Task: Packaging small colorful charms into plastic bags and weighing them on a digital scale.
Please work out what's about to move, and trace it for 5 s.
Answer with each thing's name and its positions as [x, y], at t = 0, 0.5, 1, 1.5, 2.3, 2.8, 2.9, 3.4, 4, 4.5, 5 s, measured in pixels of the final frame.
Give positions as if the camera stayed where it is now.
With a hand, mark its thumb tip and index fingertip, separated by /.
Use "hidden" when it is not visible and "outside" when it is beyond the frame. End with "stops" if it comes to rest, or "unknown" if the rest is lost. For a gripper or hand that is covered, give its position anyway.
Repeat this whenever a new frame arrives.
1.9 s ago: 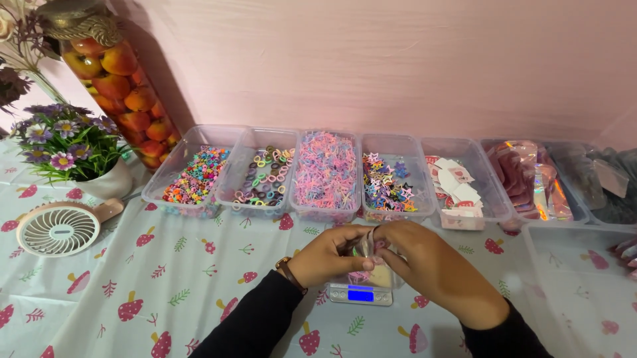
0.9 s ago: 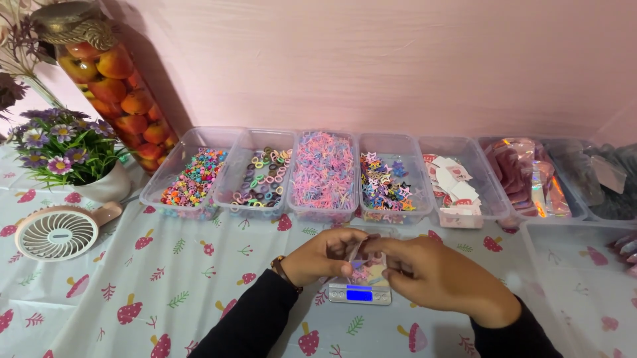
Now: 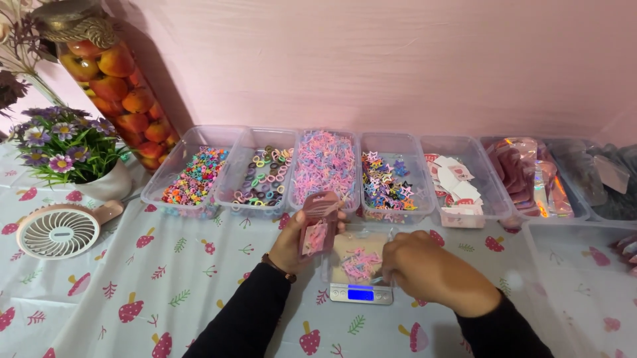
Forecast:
pink holographic zip pouch: [320, 223] [319, 223] [319, 223] [322, 222] [355, 243] [361, 248] [361, 248] [359, 247] [367, 256] [342, 222] [335, 224]
left hand: [302, 213]/[337, 200] [304, 211]/[339, 203] [304, 211]/[339, 202] [307, 213]/[338, 201] [363, 253]/[372, 239] [367, 263]/[382, 237] [367, 264]/[381, 235] [366, 261]/[380, 227] [374, 280]/[389, 240] [341, 232]/[355, 207] [332, 223]/[348, 203]
right hand: [399, 274]/[391, 287] [378, 268]/[362, 243] [359, 270]/[359, 252] [375, 250]/[366, 246] [374, 238]/[364, 234] [376, 247]/[377, 244] [375, 240]/[372, 245] [404, 244]/[370, 238] [395, 284]/[400, 287] [392, 257]/[383, 258] [392, 262]/[386, 269]

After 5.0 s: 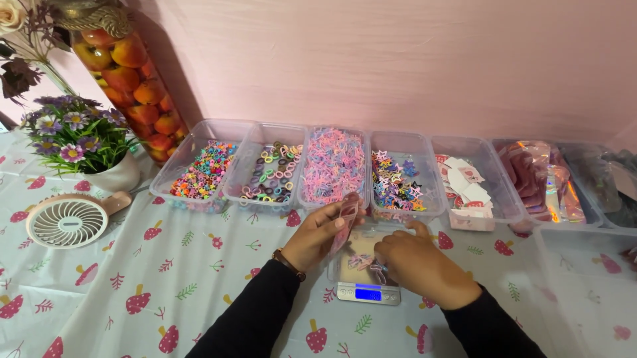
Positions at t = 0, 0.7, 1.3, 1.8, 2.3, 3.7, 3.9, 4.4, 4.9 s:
pink holographic zip pouch: [344, 223] [339, 219] [339, 219] [340, 219] [340, 220] [339, 219] [340, 219] [339, 220] [364, 251]
bunch of pastel rubber bands: [365, 264] [355, 257] [359, 263] [365, 264] [365, 266] [368, 263] [365, 266] [371, 252] [373, 247]
left hand: [343, 222]/[358, 202] [336, 212]/[352, 200] [338, 214]/[353, 200] [338, 215]/[354, 199] [338, 214]/[354, 199] [336, 213]/[353, 201] [335, 213]/[353, 201] [332, 215]/[352, 199] [368, 270]/[383, 244]
right hand: [400, 262]/[394, 270] [368, 274]/[334, 270] [371, 261]/[347, 237] [391, 250]/[365, 236] [388, 275]/[357, 253] [373, 265]/[363, 258] [371, 261]/[364, 264] [374, 252]/[369, 250] [381, 255]/[379, 261]

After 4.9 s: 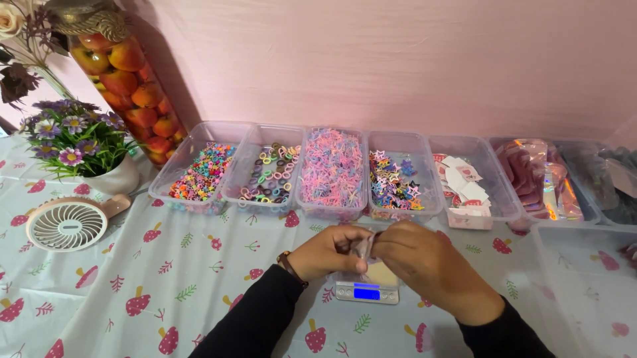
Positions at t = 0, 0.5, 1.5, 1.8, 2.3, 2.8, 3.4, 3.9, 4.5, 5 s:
pink holographic zip pouch: [361, 249] [367, 247] [337, 220] [335, 220] [345, 226] [365, 246] [369, 245] [360, 233] [342, 225] [360, 234]
bunch of pastel rubber bands: [370, 245] [372, 250] [335, 230] [332, 231] [341, 240] hidden hidden hidden [340, 238] hidden
left hand: [366, 268]/[381, 242] [363, 266]/[383, 236] [330, 216]/[352, 201] [330, 215]/[352, 200] [342, 227]/[364, 209] [366, 261]/[386, 234] [370, 264]/[385, 234] [358, 242]/[375, 218] [338, 221]/[361, 206] [354, 245]/[373, 227]
right hand: [378, 253]/[376, 259] [407, 249]/[379, 241] [385, 262]/[368, 261] [372, 279]/[358, 278] [376, 250]/[373, 247] [375, 244]/[376, 244] [378, 261]/[393, 281] [392, 241]/[378, 238] [369, 267]/[373, 275] [386, 235]/[386, 244]

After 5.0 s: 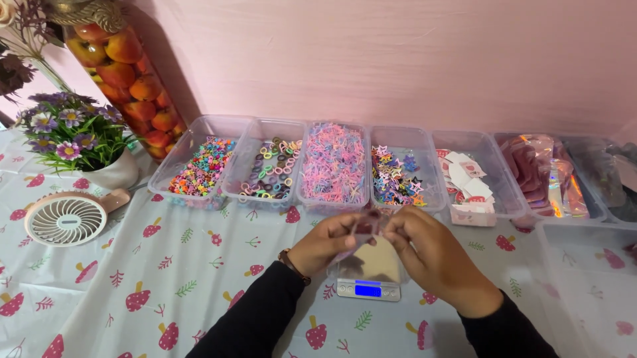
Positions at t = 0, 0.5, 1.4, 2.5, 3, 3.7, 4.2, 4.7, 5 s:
pink holographic zip pouch: [362, 231] [372, 246] [366, 245] [374, 237] [405, 211] outside outside outside outside
bunch of pastel rubber bands: hidden hidden [363, 258] [370, 242] [412, 216] hidden hidden hidden hidden
left hand: [357, 242]/[376, 224] [366, 259]/[390, 238] [357, 225]/[388, 210] [390, 257]/[382, 217] [309, 201]/[325, 221] [302, 196]/[321, 219] stops
right hand: [390, 233]/[389, 242] [399, 258]/[367, 252] [379, 247]/[374, 241] [384, 228]/[385, 225] [431, 206]/[425, 203] outside outside outside outside

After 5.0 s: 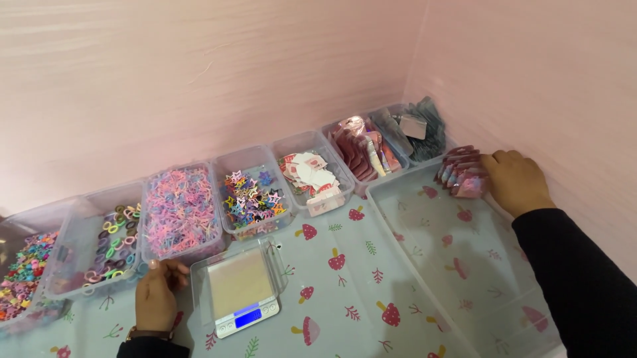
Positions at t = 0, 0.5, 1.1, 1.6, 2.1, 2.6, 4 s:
pink holographic zip pouch: hidden [381, 150] [381, 150] [371, 143] [370, 148] [262, 150] [165, 295]
left hand: [149, 259]/[187, 273] [151, 259]/[188, 273] [152, 260]/[189, 272] [155, 260]/[190, 272] [158, 261]/[192, 274] [135, 262]/[180, 265] [182, 281]/[214, 268]
right hand: [492, 180]/[487, 167] [480, 185]/[481, 147] [386, 168]/[382, 172] [366, 170]/[378, 166] [390, 147]/[387, 155] [278, 173]/[286, 169] [192, 271]/[193, 283]

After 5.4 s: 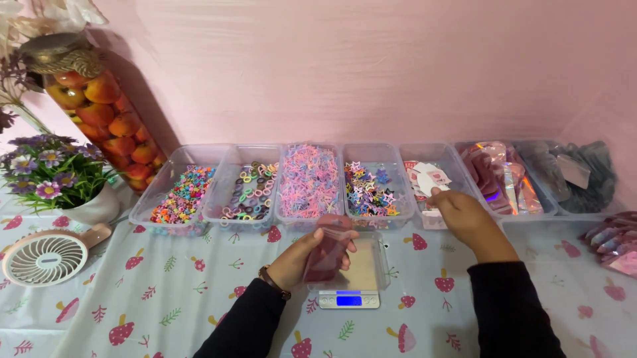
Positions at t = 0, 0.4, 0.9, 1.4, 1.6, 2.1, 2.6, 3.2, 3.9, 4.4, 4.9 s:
pink holographic zip pouch: [327, 249] [326, 247] [325, 246] [325, 247] [326, 247] [326, 247] [330, 247] [341, 261] [346, 261] [349, 265] [330, 252]
small white printed card: hidden hidden hidden hidden hidden [426, 205] [449, 177] [352, 229] [341, 258] [342, 279] [328, 262]
left hand: [322, 230]/[353, 238] [318, 228]/[351, 235] [319, 225]/[351, 236] [319, 224]/[352, 238] [319, 226]/[352, 239] [317, 227]/[352, 238] [317, 222]/[354, 225] [332, 233]/[366, 233] [341, 241]/[361, 251] [357, 251]/[369, 274] [333, 231]/[351, 249]
right hand: [438, 193]/[428, 204] [422, 187]/[428, 212] [434, 204]/[429, 211] [429, 207]/[425, 211] [427, 209]/[421, 215] [428, 210]/[421, 208] [456, 177]/[453, 171] [365, 222]/[364, 212] [351, 248]/[356, 261] [362, 262]/[370, 271] [342, 239]/[335, 242]

